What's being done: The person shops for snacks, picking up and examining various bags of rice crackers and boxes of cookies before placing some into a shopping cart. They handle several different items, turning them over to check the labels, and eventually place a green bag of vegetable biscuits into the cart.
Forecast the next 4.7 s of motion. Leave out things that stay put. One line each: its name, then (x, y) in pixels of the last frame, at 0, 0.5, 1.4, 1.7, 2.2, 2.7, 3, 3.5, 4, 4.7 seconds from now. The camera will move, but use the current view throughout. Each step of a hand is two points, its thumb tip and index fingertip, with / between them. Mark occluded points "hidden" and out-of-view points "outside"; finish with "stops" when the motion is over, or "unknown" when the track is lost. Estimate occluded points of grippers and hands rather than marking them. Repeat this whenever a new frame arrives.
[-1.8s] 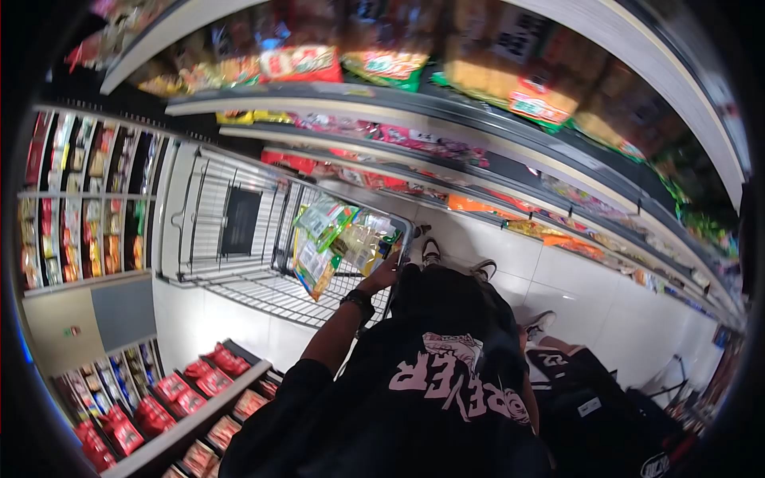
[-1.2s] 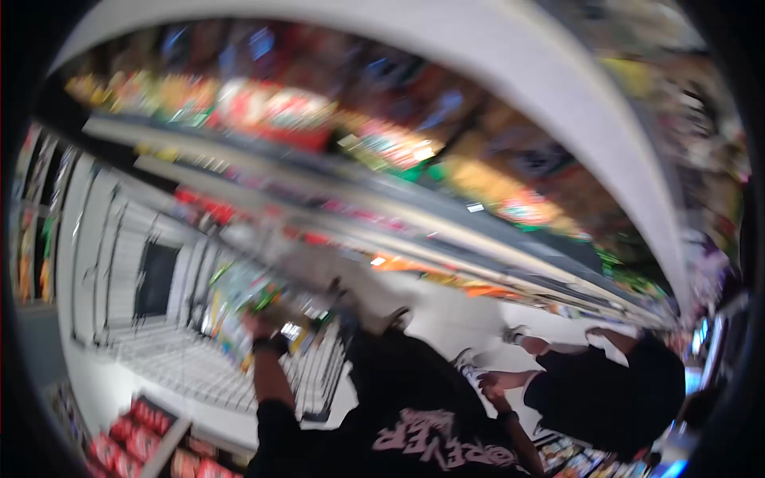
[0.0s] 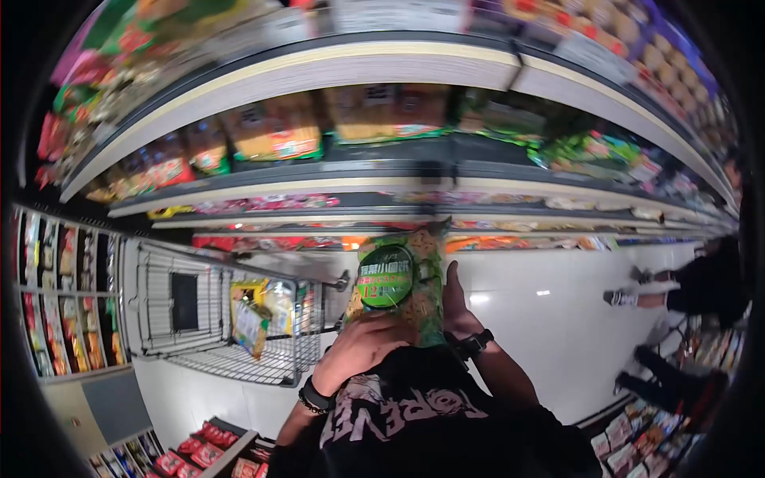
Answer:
wire shopping cart: (225, 313) (225, 313) (225, 313) (225, 313) (225, 313) (225, 313) (225, 313) (225, 313) (225, 313) (207, 317)
green bag of vegetable biscuits: (394, 284) (538, 274) (510, 153) (509, 139) (506, 137) (491, 138) stops
small orange-edged pack of rice crackers: (280, 301) (280, 301) (280, 301) (280, 301) (280, 301) (280, 301) (280, 301) (282, 303) (236, 290) (380, 281)
left hand: (400, 341)/(408, 336) (484, 300)/(501, 260) (491, 128)/(481, 128) (480, 109)/(474, 119) (497, 127)/(476, 121) (445, 205)/(437, 163) (307, 309)/(303, 291) (305, 299)/(310, 302) (251, 305)/(253, 307) (303, 340)/(294, 327)
right hand: (450, 260)/(403, 267) (556, 291)/(531, 264) (542, 148)/(545, 124) (542, 121)/(550, 128) (537, 134)/(553, 117) (501, 248)/(514, 218) (485, 304)/(478, 299) (483, 353)/(478, 352) (434, 323)/(433, 325) (381, 289)/(383, 281)

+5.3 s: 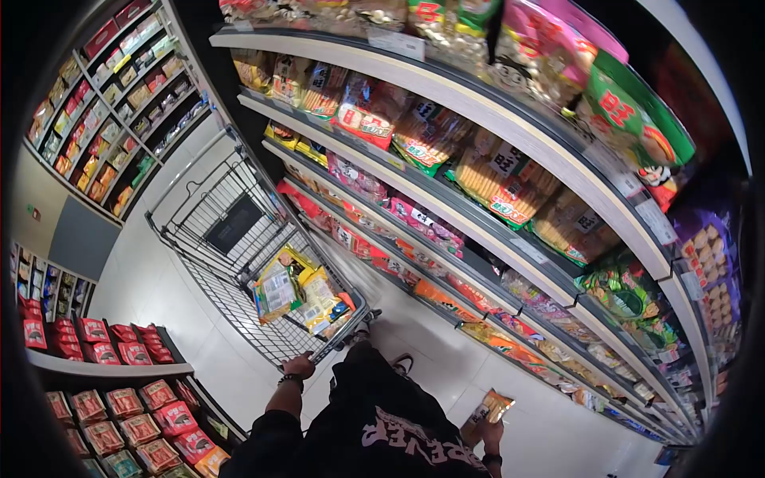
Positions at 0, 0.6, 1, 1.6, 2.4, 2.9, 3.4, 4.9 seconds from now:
wire shopping cart: (257, 257) (239, 246) (237, 238) (233, 231) (233, 229) (233, 230) (229, 240) (241, 240)
small orange-edged pack of rice crackers: (488, 413) (390, 275) (307, 90) (317, 85) (311, 77) (324, 82) (320, 84) hidden
large orange-edged pack of rice crackers: (275, 293) (275, 293) (275, 293) (275, 293) (275, 293) (275, 293) (275, 293) (247, 247)
left hand: (312, 363)/(311, 353) (284, 359)/(287, 353) (286, 344)/(288, 338) (294, 337)/(294, 335) (296, 339)/(294, 336) (298, 338)/(295, 337) (297, 337)/(293, 333) (255, 264)/(245, 259)
right hand: (480, 419)/(488, 416) (386, 276)/(405, 263) (297, 106)/(300, 86) (303, 86)/(318, 90) (296, 105)/(284, 93) (310, 104)/(302, 89) (296, 117)/(297, 101) (404, 344)/(408, 336)

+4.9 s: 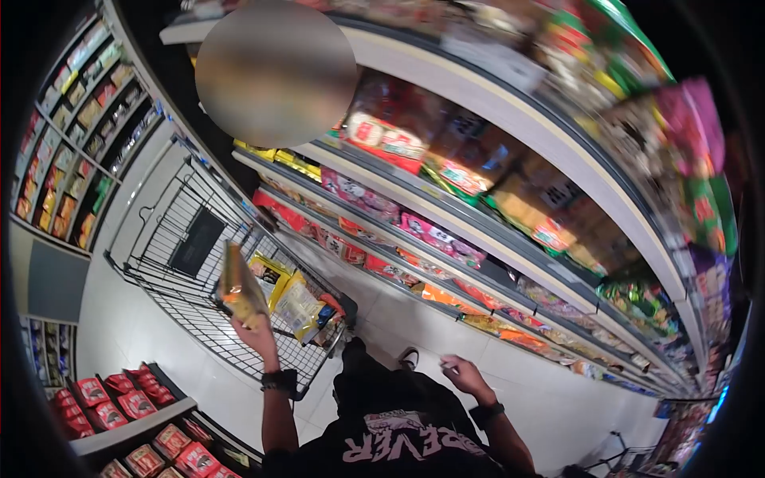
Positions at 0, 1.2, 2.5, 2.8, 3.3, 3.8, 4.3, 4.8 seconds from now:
large orange-edged pack of rice crackers: (241, 289) (547, 337) (597, 251) (607, 253) stops
yellow bag of brown sugar snow crackers: (299, 307) (299, 307) (299, 307) (299, 307) (299, 307) (296, 303) (261, 312) (439, 322)
left hand: (261, 315)/(247, 311) (523, 349)/(530, 313) (496, 332)/(522, 310) (338, 383)/(330, 360) (301, 357)/(303, 361) (308, 328)/(311, 334) (292, 316)/(289, 314) (454, 382)/(461, 376)
right hand: (442, 371)/(442, 360) (542, 360)/(550, 343) (598, 293)/(614, 269) (592, 302)/(606, 280) (465, 395)/(463, 386) (483, 425)/(483, 421) (452, 366)/(450, 351) (450, 323)/(436, 307)

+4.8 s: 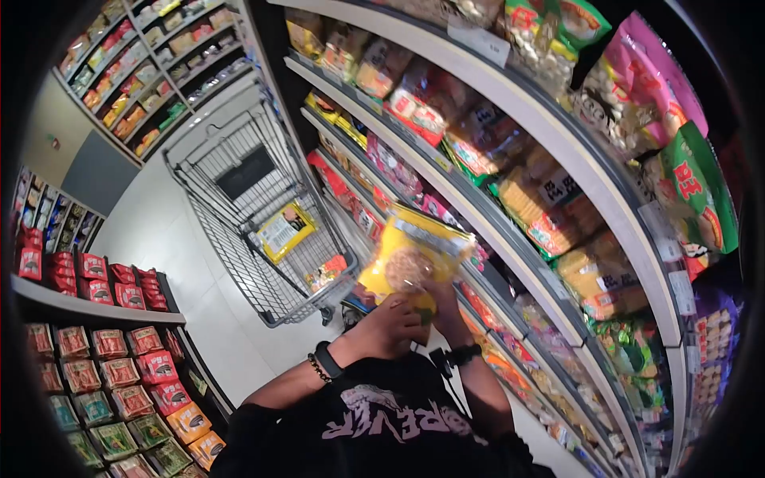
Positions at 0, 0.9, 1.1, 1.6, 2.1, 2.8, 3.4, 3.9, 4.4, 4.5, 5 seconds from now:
wire shopping cart: (263, 209) (258, 215) (258, 215) (250, 211) (244, 227) (227, 236) (196, 205) (193, 177) (193, 192) stops
yellow bag of brown sugar snow crackers: (410, 265) (431, 293) (432, 294) (398, 271) (351, 238) (368, 236) (305, 211) (300, 114) (292, 58) (283, 56) (302, 33)
left hand: (407, 339)/(415, 334) (305, 316)/(296, 318) (303, 315)/(295, 315) (291, 321)/(284, 319) (296, 347)/(292, 342) (280, 347)/(285, 343) (234, 286)/(239, 283) (217, 244)/(220, 244) (228, 176)/(228, 178) (242, 131)/(246, 127) (295, 49)/(288, 35)
right hand: (425, 282)/(419, 266) (439, 310)/(442, 297) (441, 308)/(445, 294) (408, 289)/(413, 275) (365, 249)/(369, 238) (381, 244)/(380, 234) (317, 209)/(324, 205) (304, 135)/(313, 130) (295, 73)/(304, 59) (292, 65)/(300, 51) (298, 44)/(305, 28)

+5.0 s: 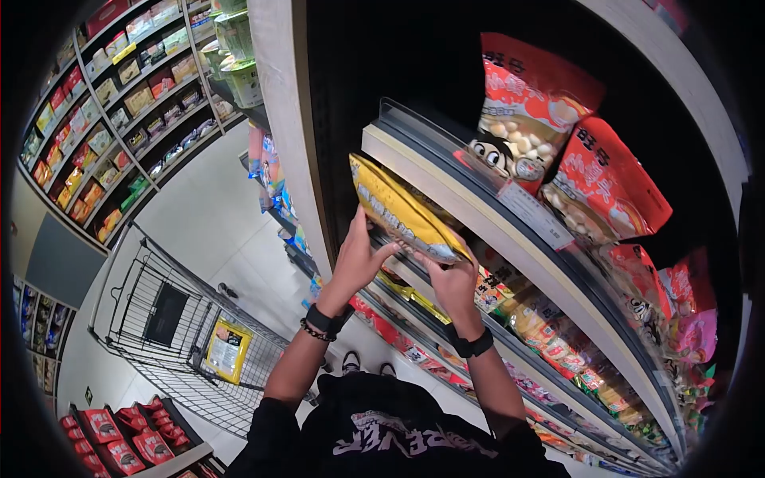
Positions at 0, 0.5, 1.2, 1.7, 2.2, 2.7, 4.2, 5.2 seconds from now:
yellow bag of brown sugar snow crackers: (406, 213) (406, 214) (412, 212) (407, 219) (405, 220) (430, 227) (408, 223) (394, 223)
left hand: (395, 246)/(370, 204) (402, 245)/(367, 192) (418, 238)/(378, 186) (414, 248)/(350, 192) (412, 241)/(353, 181) (444, 236)/(388, 181) (407, 246)/(352, 194) (276, 382)/(276, 384)
right hand: (420, 258)/(435, 229) (420, 255)/(441, 231) (418, 252)/(444, 244) (424, 252)/(458, 241) (425, 256)/(445, 246) (443, 255)/(454, 245) (423, 261)/(446, 246) (390, 384)/(385, 371)

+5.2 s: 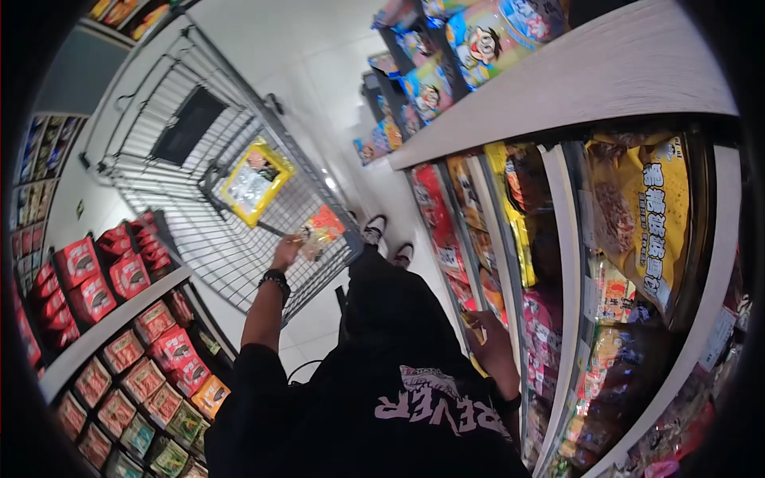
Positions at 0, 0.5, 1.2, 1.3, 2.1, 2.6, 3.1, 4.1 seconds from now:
small orange-red bag of ball biscuits: (319, 231) (329, 230) (294, 228) (284, 216) (608, 398) hidden hidden hidden
left hand: (304, 242)/(300, 242) (316, 229)/(321, 231) (285, 221)/(277, 210) (275, 224)/(261, 209) (586, 424)/(636, 380) unknown
right hand: (471, 333)/(473, 316) (472, 346)/(480, 330) (478, 355)/(484, 337) (477, 354)/(483, 335) (583, 403)/(600, 376) (582, 421)/(588, 416) (569, 410)/(573, 408) (567, 393)/(572, 387)

